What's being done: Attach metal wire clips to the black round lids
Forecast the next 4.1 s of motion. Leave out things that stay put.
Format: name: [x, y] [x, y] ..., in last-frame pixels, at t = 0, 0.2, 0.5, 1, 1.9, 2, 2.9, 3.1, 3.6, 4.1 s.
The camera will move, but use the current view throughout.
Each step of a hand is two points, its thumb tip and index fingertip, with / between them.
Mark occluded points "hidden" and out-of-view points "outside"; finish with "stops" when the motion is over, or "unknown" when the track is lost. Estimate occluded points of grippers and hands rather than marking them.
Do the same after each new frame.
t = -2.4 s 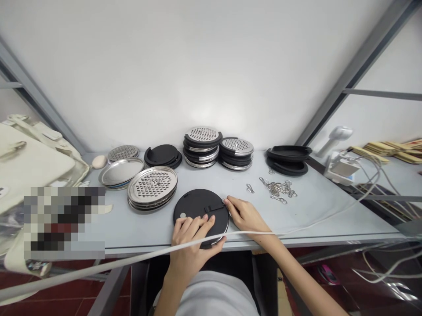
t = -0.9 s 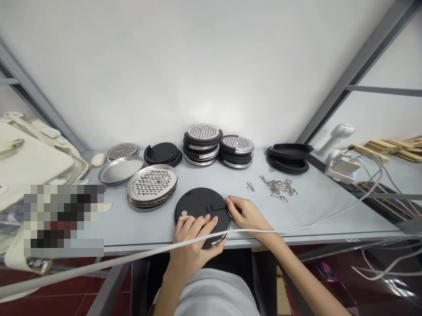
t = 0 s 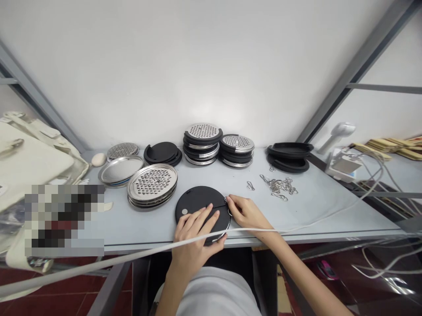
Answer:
black round lid with perforated metal face: [203, 215] [204, 215] [204, 215] [204, 215] [204, 214] [205, 214] [200, 208] [201, 211] [210, 219] [211, 220]
small metal wire clip: [228, 199] [228, 199] [228, 198] [229, 199] [229, 198] [230, 198] [228, 199] [262, 179] [273, 183] hidden
left hand: [221, 230]/[221, 213] [221, 229]/[221, 213] [222, 229]/[221, 212] [222, 230]/[220, 212] [223, 228]/[220, 211] [224, 228]/[220, 211] [221, 221]/[215, 205] [220, 224]/[216, 210] [229, 246]/[227, 223] [226, 244]/[229, 224]
right hand: [227, 198]/[233, 211] [227, 199]/[234, 212] [227, 199]/[235, 212] [228, 199]/[235, 212] [228, 199]/[236, 211] [228, 199]/[236, 210] [229, 201]/[236, 213] [261, 184]/[265, 192] [274, 183]/[273, 187] [271, 183]/[270, 180]

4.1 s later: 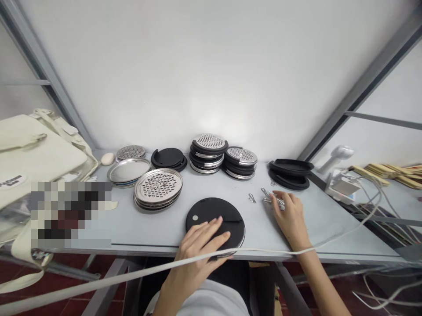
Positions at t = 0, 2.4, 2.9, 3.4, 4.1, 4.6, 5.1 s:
black round lid with perforated metal face: [215, 226] hidden [245, 149] stops
plain silver round tray: [129, 170] [129, 170] [135, 167] [136, 147] [226, 203] [221, 207] [221, 207]
left hand: [227, 253]/[232, 233] [126, 178]/[127, 176] [136, 177]/[137, 178] [133, 148]/[135, 148] [232, 220]/[230, 224] [164, 152]/[163, 152] [142, 155]/[138, 154]

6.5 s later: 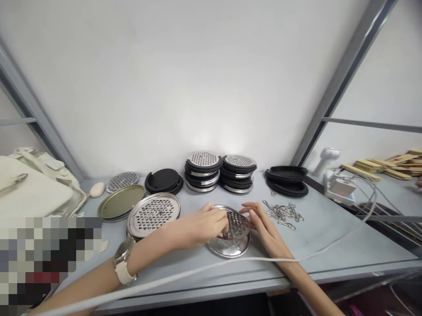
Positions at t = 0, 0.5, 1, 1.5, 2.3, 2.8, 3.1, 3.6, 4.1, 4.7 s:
perforated metal disc: [230, 225] [230, 230] [223, 231] [225, 230] [222, 231] [223, 231] [224, 231] [226, 233] [225, 229] [227, 228]
left hand: [222, 230]/[225, 237] [200, 219]/[212, 218] [203, 214]/[207, 217] [204, 214]/[207, 217] [202, 214]/[206, 217] [203, 215]/[207, 218] [203, 214]/[207, 218] [214, 215]/[212, 210] [202, 217]/[212, 205] [206, 218]/[213, 207]
right hand: [250, 211]/[241, 209] [248, 218]/[245, 225] [242, 223]/[240, 231] [244, 223]/[241, 228] [239, 229]/[230, 222] [237, 230]/[230, 221] [241, 224]/[232, 217] [237, 248]/[233, 217] [236, 239]/[232, 220] [242, 237]/[233, 221]

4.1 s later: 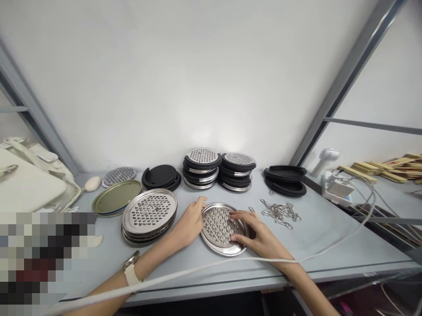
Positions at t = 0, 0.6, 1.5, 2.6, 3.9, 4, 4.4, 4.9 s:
perforated metal disc: [222, 227] [224, 226] [224, 227] [219, 216] [222, 220] stops
left hand: [199, 214]/[210, 202] [203, 215]/[211, 205] [203, 216]/[213, 206] [204, 208]/[207, 201] [208, 210]/[211, 199] stops
right hand: [232, 237]/[230, 218] [239, 235]/[231, 219] [241, 232]/[234, 219] [210, 225]/[209, 204] [214, 230]/[214, 210] stops

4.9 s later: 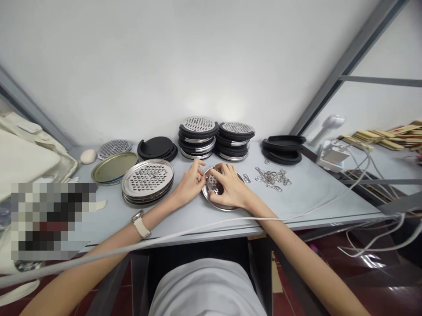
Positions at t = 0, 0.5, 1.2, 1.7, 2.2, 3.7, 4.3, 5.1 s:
right hand: [211, 193]/[207, 178] [211, 196]/[206, 179] [210, 195]/[204, 179] [210, 196]/[204, 180] [209, 196]/[206, 179] [239, 183]/[231, 180] [233, 198]/[222, 189] [234, 194]/[226, 184]

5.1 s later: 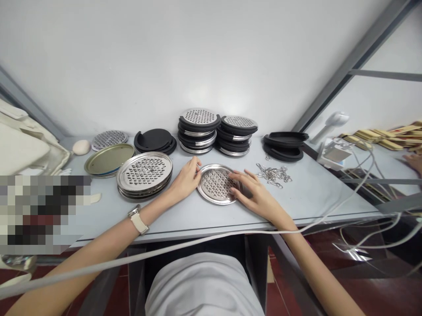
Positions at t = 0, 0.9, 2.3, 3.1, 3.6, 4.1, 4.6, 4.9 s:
left hand: [199, 172]/[202, 168] [198, 173]/[202, 167] [216, 199]/[207, 159] [217, 206]/[209, 161] [217, 205]/[211, 163] [217, 204]/[209, 160] stops
right hand: [234, 191]/[227, 179] [231, 204]/[219, 191] [216, 200]/[222, 162] [217, 197]/[216, 167] [220, 195]/[220, 197] stops

